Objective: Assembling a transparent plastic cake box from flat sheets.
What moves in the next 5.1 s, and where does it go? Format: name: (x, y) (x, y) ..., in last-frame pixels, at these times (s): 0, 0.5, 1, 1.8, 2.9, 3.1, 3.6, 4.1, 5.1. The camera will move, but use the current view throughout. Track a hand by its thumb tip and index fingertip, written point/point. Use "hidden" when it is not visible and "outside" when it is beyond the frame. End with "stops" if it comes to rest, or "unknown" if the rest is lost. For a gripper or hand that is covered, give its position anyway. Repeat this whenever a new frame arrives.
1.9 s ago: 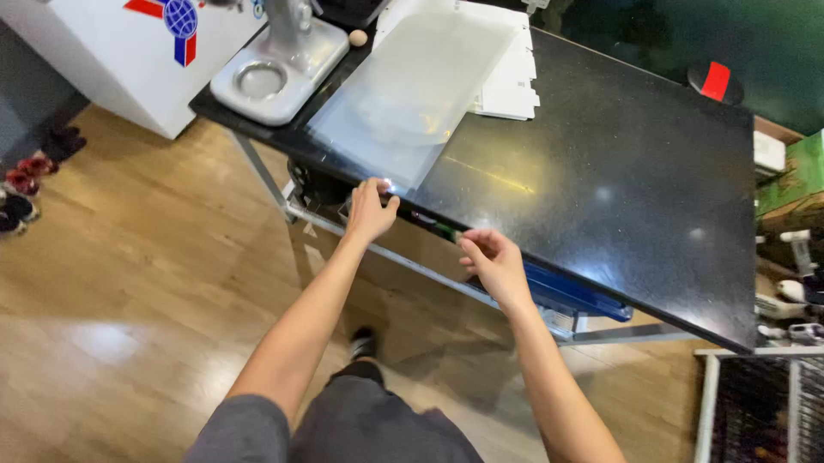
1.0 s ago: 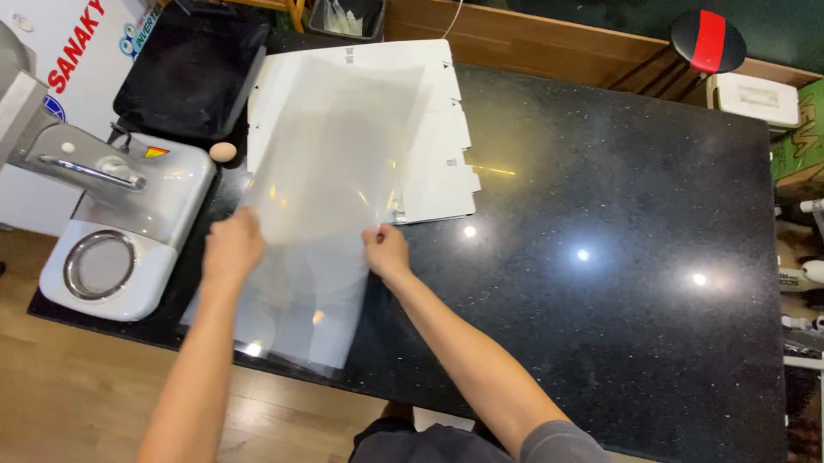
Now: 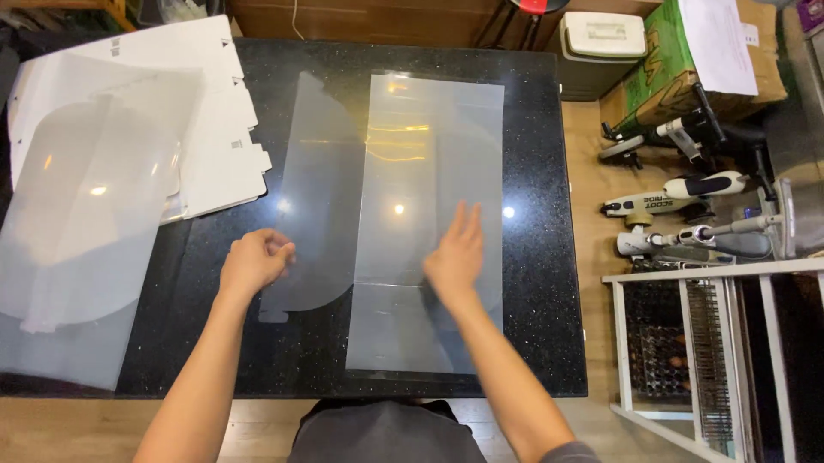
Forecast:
transparent plastic cake box sheet: (418, 225) (425, 209) (431, 224) (453, 242) (473, 244) (461, 234) (469, 230) (457, 225) (443, 246)
left hand: (292, 250)/(286, 249) (294, 159)/(281, 158) (440, 290)/(437, 231) (388, 149)/(371, 134) (392, 143)/(373, 139) (380, 182)/(343, 153) (324, 218)/(328, 213) (427, 248)/(392, 197) (433, 280)/(383, 224)
right hand: (442, 248)/(466, 204) (544, 288)/(540, 289) (433, 375)/(425, 408) (516, 171)/(534, 166) (531, 165)/(547, 162) (538, 186)/(581, 174) (603, 232)/(561, 250) (455, 226)/(492, 193) (456, 296)/(508, 248)

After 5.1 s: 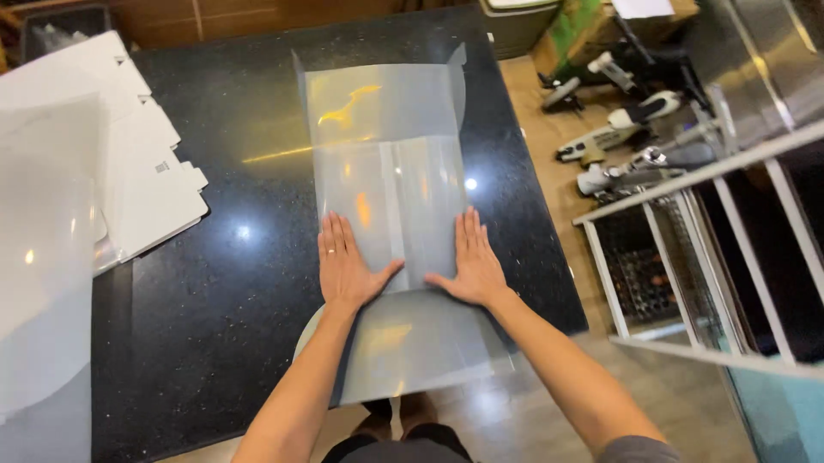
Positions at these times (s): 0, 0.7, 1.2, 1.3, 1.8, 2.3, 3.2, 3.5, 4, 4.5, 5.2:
transparent plastic cake box sheet: (393, 219) (399, 239) (401, 214) (407, 217) (398, 202) (400, 212) (412, 219) (412, 219) (374, 203) (395, 200) (408, 202)
left hand: (402, 262)/(338, 216) (320, 274)/(313, 266) (314, 366)/(319, 360) (335, 356)/(330, 337) (364, 337)/(359, 299) (383, 360)/(358, 288) (339, 347)/(297, 338) (425, 291)/(411, 275) (471, 227)/(463, 225) (487, 243)/(476, 238) (485, 244)/(476, 238)
right hand: (428, 271)/(468, 212) (499, 243)/(501, 248) (555, 316)/(535, 307) (550, 302)/(532, 289) (492, 309)/(476, 279) (468, 334)/(463, 282) (501, 307)/(515, 276) (455, 226)/(479, 187) (469, 215)/(473, 223) (488, 222)/(482, 228) (489, 223)/(484, 232)

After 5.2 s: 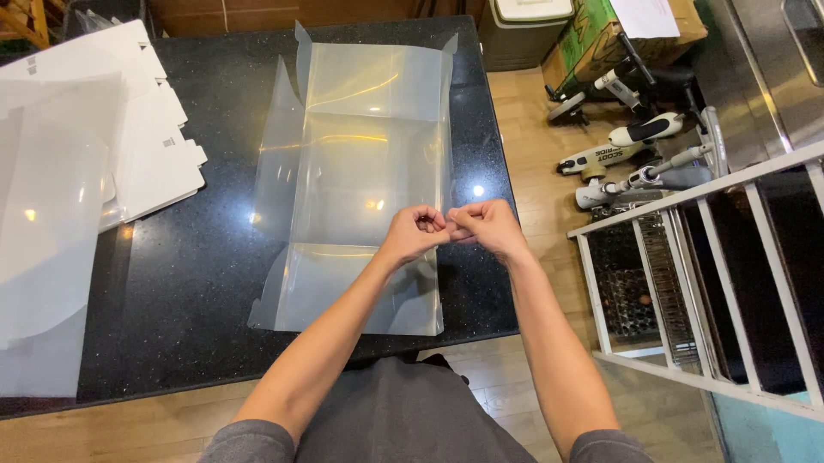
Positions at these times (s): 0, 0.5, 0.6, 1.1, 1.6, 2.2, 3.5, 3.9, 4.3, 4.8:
left hand: (449, 231)/(443, 225) (446, 228)/(443, 227) (452, 232)/(442, 232) (452, 234)/(443, 234) (446, 232)/(444, 228) (441, 228)/(432, 230) (451, 235)/(445, 232) (453, 227)/(450, 232) (462, 224)/(454, 217) (453, 230)/(461, 224)
right hand: (453, 212)/(450, 220) (453, 212)/(448, 219) (450, 210)/(447, 218) (450, 213)/(453, 224) (448, 210)/(452, 221) (456, 211)/(463, 221) (453, 215)/(458, 220) (461, 226)/(472, 220) (474, 220)/(482, 223) (473, 220)/(480, 232)

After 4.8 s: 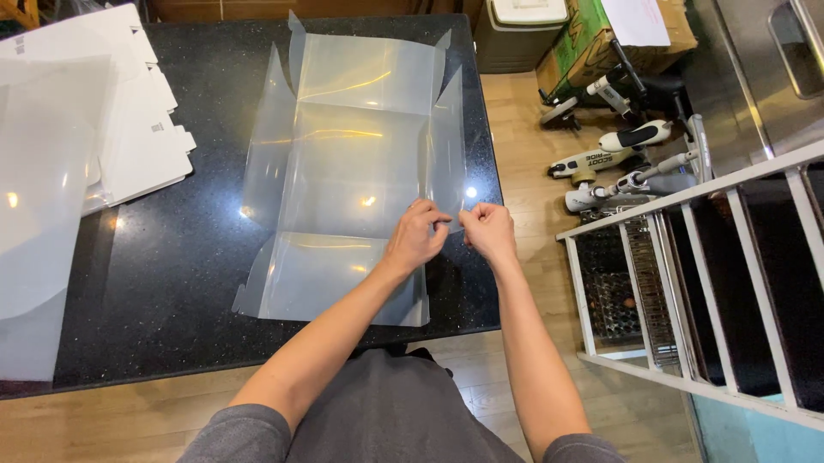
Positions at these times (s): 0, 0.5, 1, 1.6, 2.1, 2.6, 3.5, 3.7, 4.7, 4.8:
transparent plastic cake box sheet: (357, 170) (354, 171) (358, 171) (359, 174) (349, 186) (357, 204) (366, 205) stops
left hand: (442, 224)/(449, 218) (449, 220)/(448, 213) (442, 217)/(448, 208) (417, 211)/(429, 178) (405, 198)/(416, 180) (437, 193)/(423, 185) (430, 189)/(437, 187) (422, 192)/(431, 193) (414, 203)/(419, 201) (409, 207)/(412, 207)
right hand: (462, 215)/(467, 227) (457, 210)/(469, 226) (456, 211)/(468, 222) (473, 212)/(489, 218) (480, 218)/(514, 210) (445, 190)/(450, 170) (485, 124)/(464, 140) (463, 145)/(457, 153) (448, 125)/(450, 126) (464, 116)/(460, 114)

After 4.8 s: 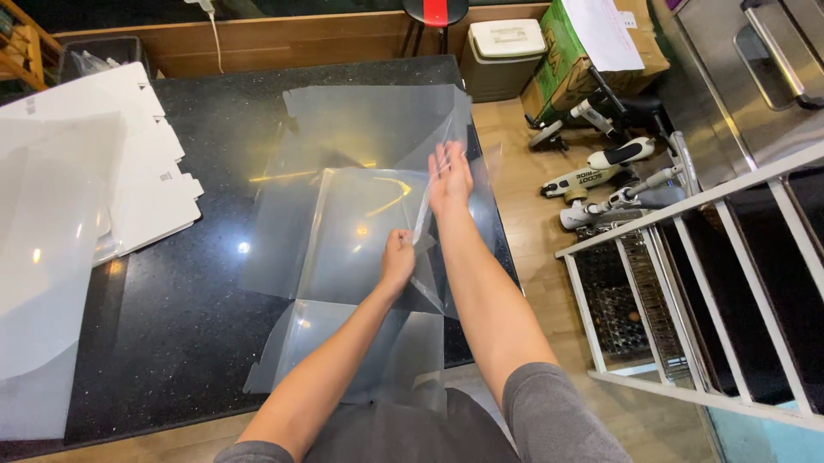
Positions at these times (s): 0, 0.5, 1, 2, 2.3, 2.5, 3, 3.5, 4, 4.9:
transparent plastic cake box sheet: (367, 234) (360, 236) (344, 224) (363, 234) (356, 220) (350, 219) (353, 230) (355, 240) (349, 243) (343, 245)
thin clear protective film: (420, 234) (411, 260) (380, 264) (421, 325) (421, 325) (421, 325) (421, 325) (411, 321) (408, 329) (398, 319)
left hand: (407, 237)/(410, 237) (396, 248)/(397, 249) (356, 225)/(366, 227) (400, 237)/(425, 214) (366, 240)/(366, 231) (367, 267)/(361, 256) (454, 202)/(483, 183) (466, 236)/(465, 233) (458, 251)/(457, 251) (452, 235)/(444, 234)
right hand: (455, 147)/(451, 145) (487, 120)/(483, 113) (508, 132)/(504, 125) (478, 184)/(475, 175) (496, 182)/(491, 174) (494, 181)/(488, 176) (464, 190)/(458, 183) (450, 227)/(447, 220) (446, 257)/(441, 250) (482, 252)/(489, 236)

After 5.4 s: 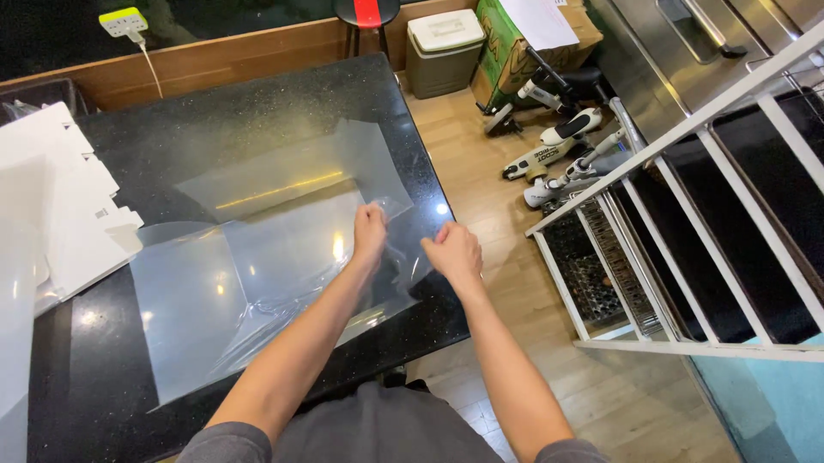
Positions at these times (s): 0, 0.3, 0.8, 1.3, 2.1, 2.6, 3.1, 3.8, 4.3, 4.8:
transparent plastic cake box sheet: (299, 257) (293, 278) (302, 276) (305, 276) (320, 281) (327, 282) (328, 279) (320, 284) (319, 284) (319, 300)
thin clear protective film: (315, 293) (321, 305) (308, 315) (307, 319) (319, 324) (331, 320) (324, 321) (311, 327) (328, 318) (337, 312)
left hand: (378, 205)/(384, 213) (400, 231)/(381, 202) (397, 232)/(403, 221) (398, 236)/(407, 220) (401, 243)/(408, 238) (400, 249)/(406, 244) (400, 250)/(406, 246) (398, 250)/(403, 246) (390, 239)/(393, 244) (383, 241)/(385, 247)
right hand: (427, 241)/(441, 245) (434, 273)/(440, 288) (402, 271)/(408, 251) (423, 253)/(425, 213) (443, 206)/(447, 200) (431, 189)/(441, 186) (437, 190)/(441, 187) (421, 179)/(424, 182) (429, 181)/(430, 183) (385, 241)/(381, 241)

